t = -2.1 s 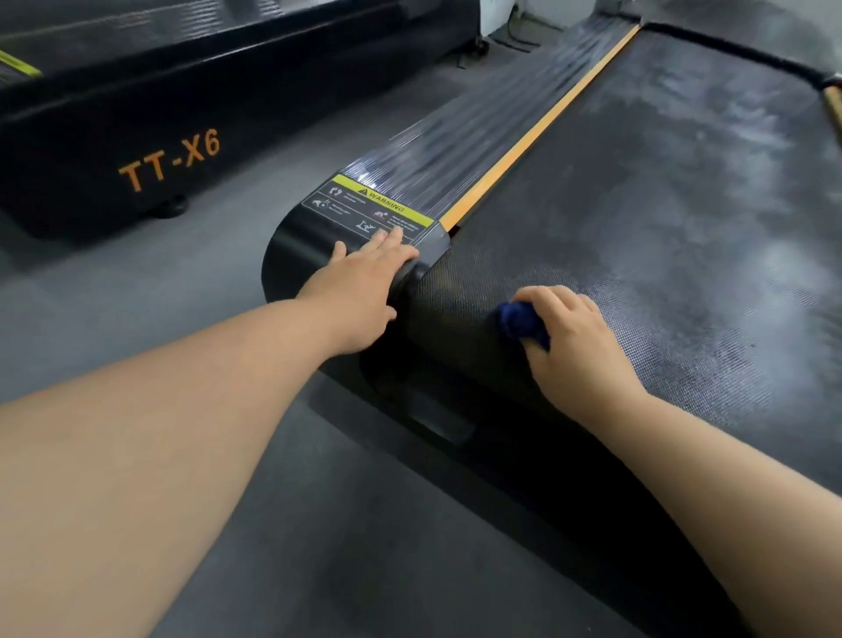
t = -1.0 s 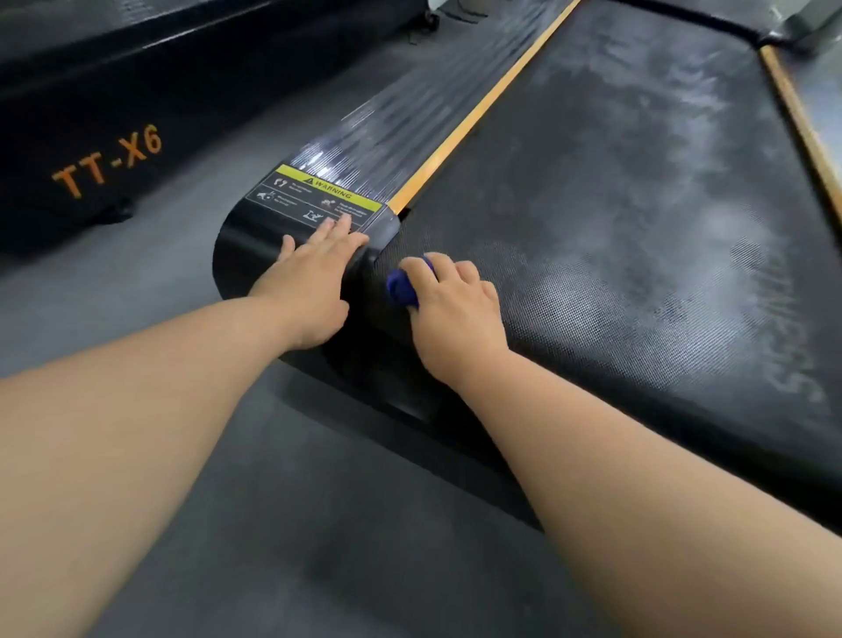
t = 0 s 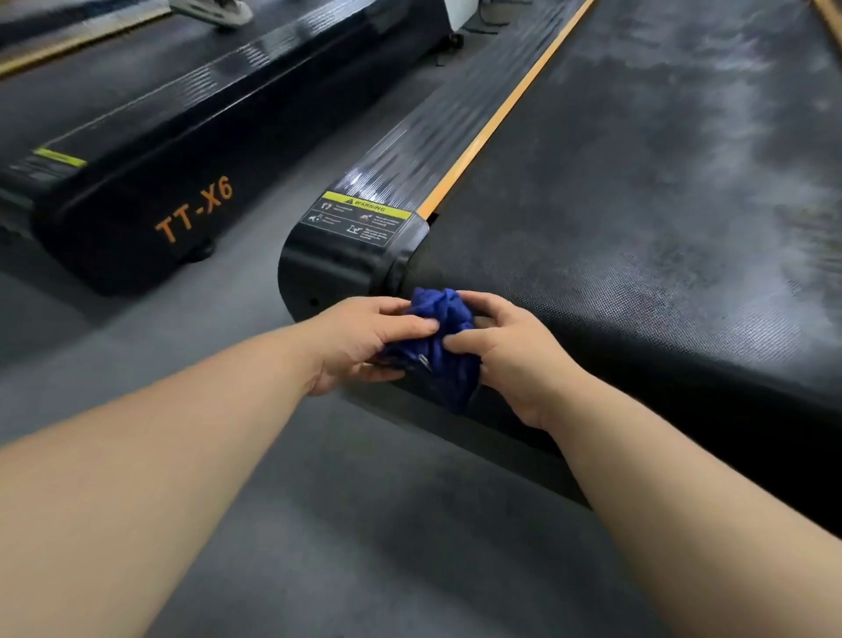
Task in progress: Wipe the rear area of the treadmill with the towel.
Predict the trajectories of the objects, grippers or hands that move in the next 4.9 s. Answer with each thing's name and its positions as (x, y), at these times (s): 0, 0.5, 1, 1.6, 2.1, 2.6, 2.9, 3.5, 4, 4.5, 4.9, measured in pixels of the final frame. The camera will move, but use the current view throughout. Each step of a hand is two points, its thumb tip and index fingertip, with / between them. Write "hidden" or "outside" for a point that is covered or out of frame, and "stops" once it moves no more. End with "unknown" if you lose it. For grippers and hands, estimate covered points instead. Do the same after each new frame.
blue towel: (438, 342) (425, 276) (441, 281) (451, 302) (493, 302) (465, 302) (474, 312) (506, 302) (740, 375) (757, 371) outside
left hand: (437, 327)/(439, 315) (428, 303)/(426, 255) (454, 314)/(460, 281) (467, 329)/(475, 296) (512, 332)/(526, 300) (456, 292)/(476, 297) (422, 310)/(437, 293) (468, 332)/(502, 275) (597, 382)/(623, 294) (647, 387)/(659, 311) (744, 433)/(772, 341)
right hand: (447, 348)/(445, 297) (550, 343)/(548, 285) (553, 346)/(566, 297) (554, 345)/(565, 294) (554, 346)/(566, 294) (460, 343)/(453, 271) (482, 338)/(465, 311) (520, 321)/(495, 284) (757, 410)/(717, 358) (779, 408)/(742, 355) outside

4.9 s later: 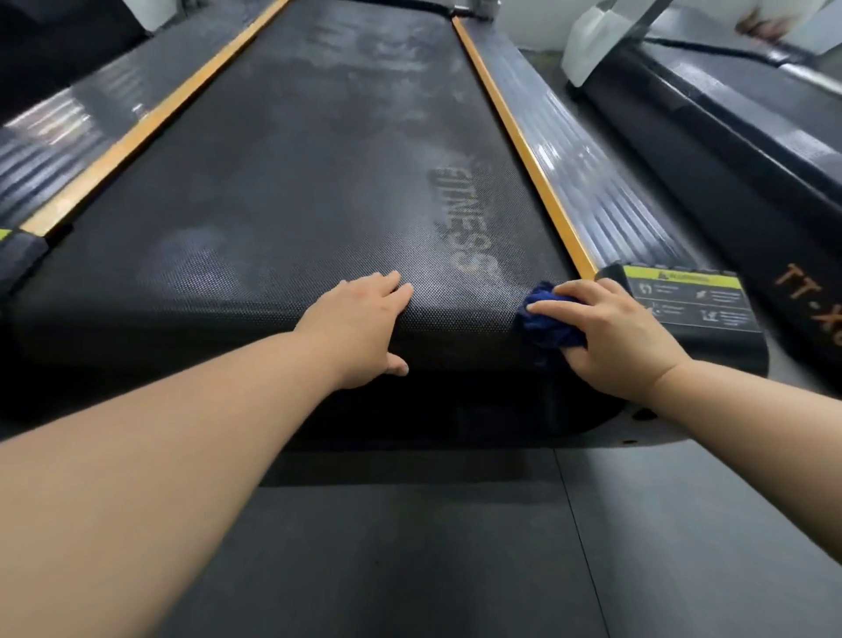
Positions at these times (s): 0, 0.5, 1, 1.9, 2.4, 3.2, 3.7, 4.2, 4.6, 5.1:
blue towel: (550, 320) (506, 332) (567, 336) (547, 353) (560, 396) (553, 393) (456, 364) (352, 352) (373, 365) (468, 338)
left hand: (414, 363)/(415, 278) (438, 366)/(432, 271) (419, 384)/(439, 291) (421, 378)/(437, 291) (425, 379)/(442, 295) (394, 340)/(411, 311) (366, 311)/(379, 297) (318, 308)/(345, 293) (322, 378)/(356, 301) (462, 349)/(466, 355)
right hand: (571, 348)/(539, 305) (530, 353)/(489, 326) (585, 354)/(552, 329) (556, 379)/(556, 388) (559, 391)/(581, 386) (538, 388)/(555, 377) (457, 357)/(480, 372) (335, 348)/(356, 351) (363, 368)/(390, 352) (524, 398)/(501, 386)

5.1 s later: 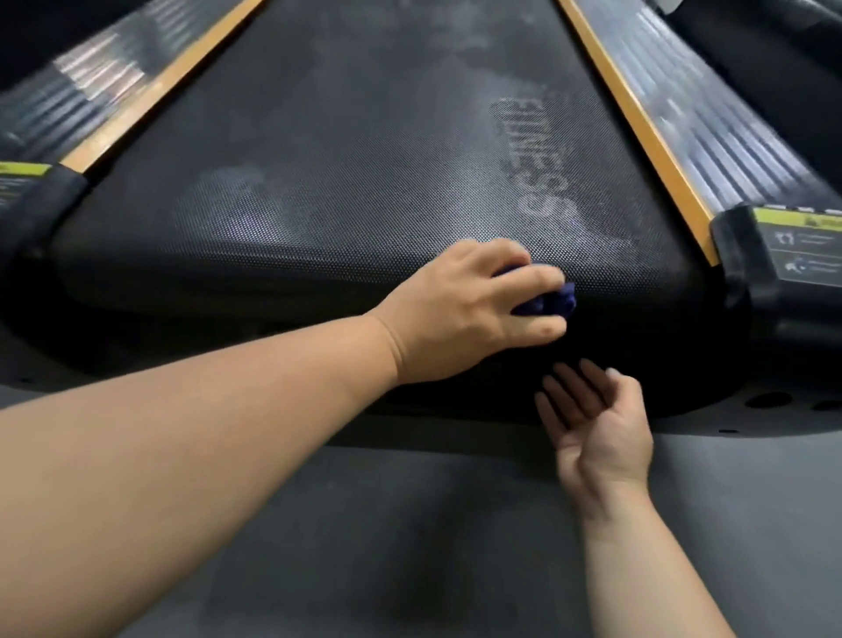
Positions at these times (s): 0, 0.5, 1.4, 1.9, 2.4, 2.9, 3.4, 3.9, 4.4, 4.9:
blue towel: (539, 295) (407, 279) (246, 337) (322, 330) (162, 329) (103, 330) (201, 330) (224, 327) (309, 334) (380, 350)
left hand: (532, 307)/(536, 316) (407, 298)/(413, 290) (232, 344)/(245, 347) (298, 357)/(312, 347) (147, 353)/(148, 306) (133, 321)/(101, 328) (230, 330)/(217, 309) (250, 328)/(220, 311) (326, 328)/(290, 314) (360, 346)/(362, 345)
right hand: (600, 371)/(571, 356) (571, 313)/(566, 294) (541, 265)/(531, 243) (490, 257)/(473, 247) (239, 222)/(236, 210) (232, 235)/(228, 212) (249, 223)/(223, 209) (395, 239)/(348, 218) (397, 223)/(356, 216) (409, 212)/(373, 219)

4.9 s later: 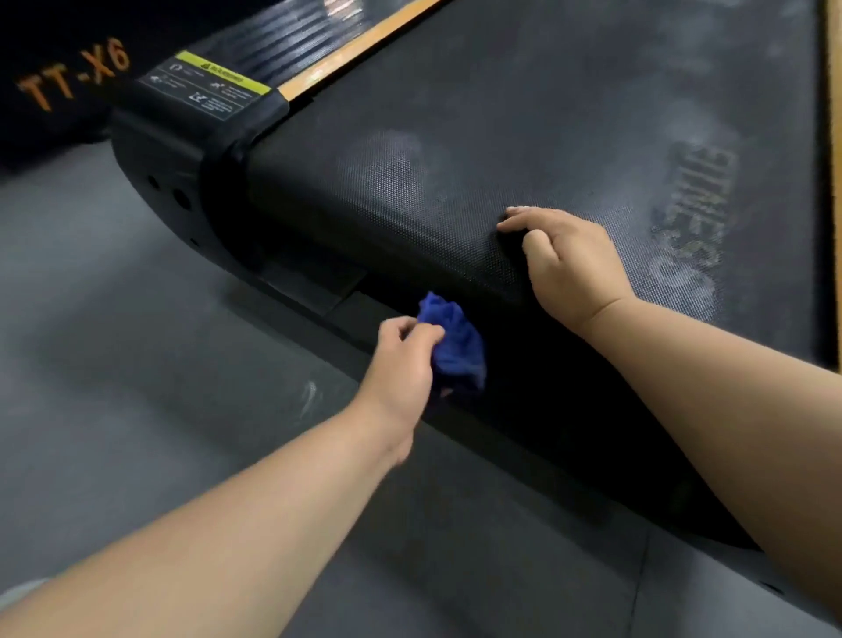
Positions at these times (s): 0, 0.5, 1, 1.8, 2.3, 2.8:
blue towel: (451, 345) (329, 134) outside hidden hidden outside
left hand: (436, 333)/(438, 334) (291, 94)/(309, 84) outside unknown
right hand: (534, 234)/(498, 226) (339, 150)/(357, 145) outside unknown

